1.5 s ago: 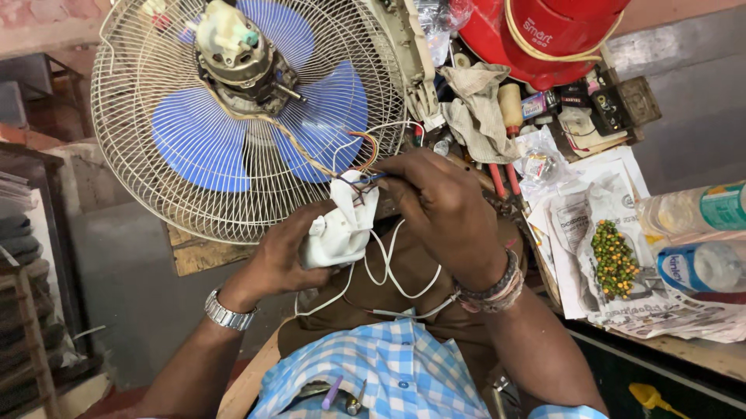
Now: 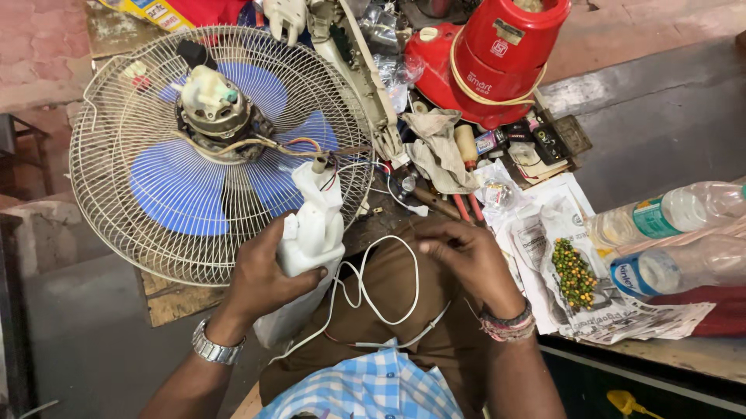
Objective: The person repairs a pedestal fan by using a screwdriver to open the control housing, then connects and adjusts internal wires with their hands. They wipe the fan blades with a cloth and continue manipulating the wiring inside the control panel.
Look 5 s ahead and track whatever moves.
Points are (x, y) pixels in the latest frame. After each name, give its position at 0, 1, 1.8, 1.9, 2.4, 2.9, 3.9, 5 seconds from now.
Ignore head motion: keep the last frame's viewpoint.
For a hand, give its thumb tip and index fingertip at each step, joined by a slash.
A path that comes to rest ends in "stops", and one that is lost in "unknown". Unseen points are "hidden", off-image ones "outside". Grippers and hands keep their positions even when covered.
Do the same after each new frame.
white fan control housing with blue panel: (308, 247) (310, 250) (314, 251) (316, 254) (324, 260) (325, 258) (323, 250) (322, 256)
thin blue electrical wire: (371, 165) (416, 197) (383, 188) (383, 188) (396, 206) (369, 179) (413, 234) (368, 191)
left hand: (321, 273)/(296, 214) (321, 277)/(302, 222) (321, 282)/(304, 223) (322, 285)/(306, 225) (322, 297)/(314, 237) (323, 296)/(314, 236) (323, 287)/(311, 228) (320, 294)/(310, 234)
right hand: (428, 237)/(429, 221) (464, 213)/(471, 203) (479, 215)/(480, 202) (478, 207)/(486, 182) (410, 221)/(409, 212) (385, 182)/(378, 176) (449, 262)/(449, 259) (472, 210)/(487, 182)

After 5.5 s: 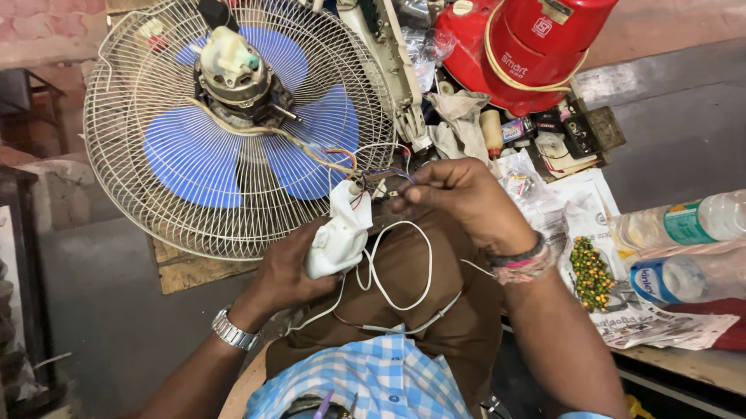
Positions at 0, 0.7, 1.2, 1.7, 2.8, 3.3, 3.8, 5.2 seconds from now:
thin blue electrical wire: (399, 175) (384, 152) (384, 151) (376, 166) (374, 177) (374, 179) (369, 187) (365, 182)
right hand: (411, 195)/(401, 191) (400, 152)/(397, 150) (394, 154)/(392, 149) (374, 179)/(380, 171) (369, 196)/(378, 184) (366, 205)/(368, 188) (353, 209)/(360, 197) (373, 209)/(371, 197)

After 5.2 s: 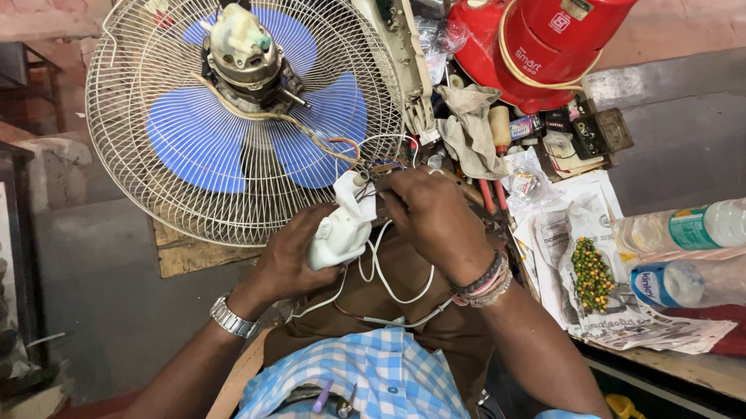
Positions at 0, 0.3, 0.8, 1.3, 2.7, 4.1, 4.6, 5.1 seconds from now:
white fan control housing with blue panel: (342, 230) (341, 231) (340, 231) (340, 231) (342, 230) (425, 230) (420, 236) (419, 236)
thin blue electrical wire: (378, 170) (374, 170) (370, 167) (374, 171) hidden hidden (430, 72) (430, 72)
left hand: (336, 272)/(334, 206) (336, 272)/(333, 205) (337, 273)/(332, 206) (335, 274)/(333, 207) (334, 272)/(333, 206) (419, 215)/(416, 187) (413, 159)/(407, 151) (413, 185)/(412, 175)
right hand: (384, 198)/(382, 186) (369, 203)/(367, 190) (362, 197)/(362, 188) (375, 213)/(364, 189) (372, 192)/(358, 189) (452, 149)/(414, 154) (450, 159)/(416, 157) (449, 158)/(418, 166)

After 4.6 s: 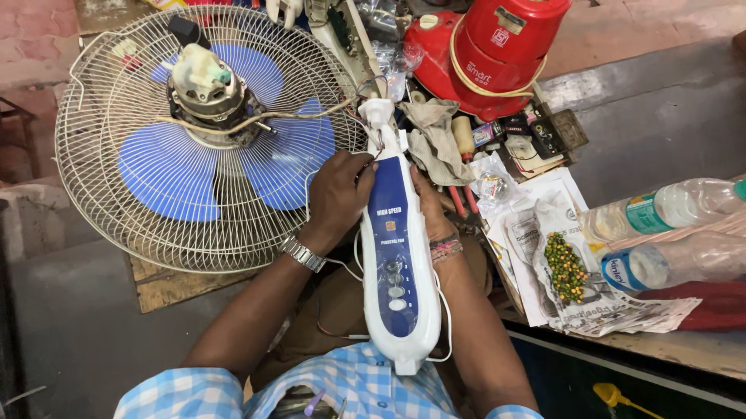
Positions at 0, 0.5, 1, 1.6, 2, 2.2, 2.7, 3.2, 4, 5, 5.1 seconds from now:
thin blue electrical wire: (375, 85) (375, 85) (395, 99) hidden hidden hidden hidden (380, 82) stops
left hand: (375, 169)/(370, 162) (378, 193)/(376, 184) (396, 105)/(403, 100) (382, 101)/(369, 104) (391, 91)/(376, 100) (379, 91)/(371, 92) (382, 90)/(379, 85) (358, 144)/(362, 139) (369, 143)/(362, 146) (369, 149)/(376, 138) (366, 152)/(374, 142)

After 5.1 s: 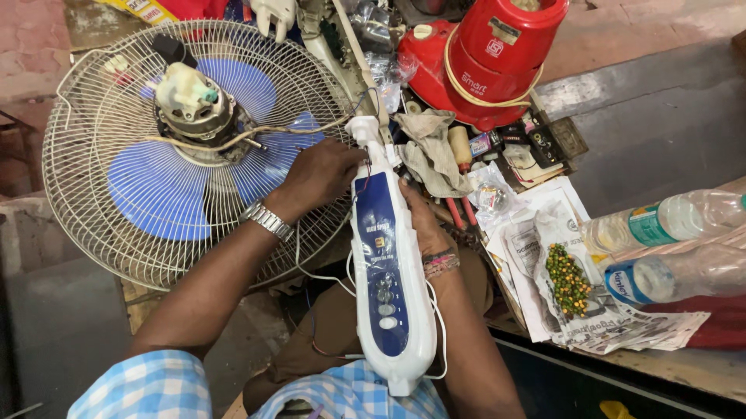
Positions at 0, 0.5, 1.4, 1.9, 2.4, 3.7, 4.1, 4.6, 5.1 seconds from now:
white fan control housing with blue panel: (387, 258) (387, 259) (387, 260) (390, 261) (388, 259) (393, 262) (387, 260) (386, 256) (373, 250)
thin blue electrical wire: (369, 95) (369, 95) (369, 95) (369, 95) (369, 95) (359, 110) (354, 94) (353, 86) (347, 96)
left hand: (356, 170)/(364, 159) (355, 159)/(349, 156) (372, 150)/(367, 154) (356, 156)/(345, 149) (366, 163)/(364, 160) (348, 124)/(351, 106) (350, 99)/(359, 82) (345, 86)/(350, 103) (349, 96)/(321, 118)
right hand: (402, 180)/(378, 187) (402, 181)/(378, 187) (401, 181)/(379, 187) (404, 183)/(380, 189) (403, 183)/(380, 188) (408, 187)/(382, 191) (405, 185)/(380, 188) (402, 183)/(382, 188) (388, 157)/(383, 139)

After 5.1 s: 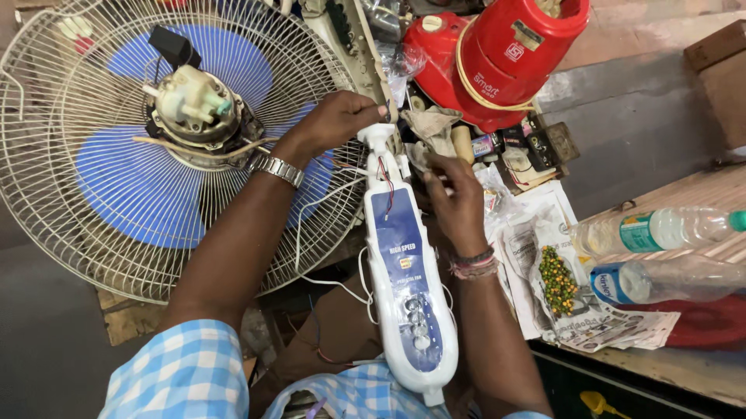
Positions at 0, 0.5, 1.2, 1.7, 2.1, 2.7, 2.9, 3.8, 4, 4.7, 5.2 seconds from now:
white fan control housing with blue panel: (406, 270) (406, 270) (414, 283) (414, 286) (416, 284) (419, 277) (444, 259) (438, 273) (451, 275) (455, 284) (458, 277)
thin blue electrical wire: (386, 111) (394, 119) (371, 112) (358, 101) (382, 110) (378, 111) (372, 107) (305, 180) hidden hidden hidden
left hand: (386, 110)/(354, 131) (397, 124)/(382, 132) (371, 102)/(381, 93) (358, 69)/(365, 63) (389, 80)/(394, 74) (372, 114)/(379, 86) (365, 105)/(371, 83) (156, 149)/(114, 130) (46, 192)/outside (424, 264)/(444, 242) (407, 250)/(420, 230)
right hand: (425, 177)/(420, 158) (402, 184)/(395, 180) (405, 224)/(393, 213) (411, 230)/(398, 220) (420, 211)/(427, 202) (395, 198)/(391, 189) (408, 192)/(415, 160) (403, 242)/(421, 186) (421, 228)/(444, 179) (425, 233)/(445, 184) (434, 239)/(463, 186)

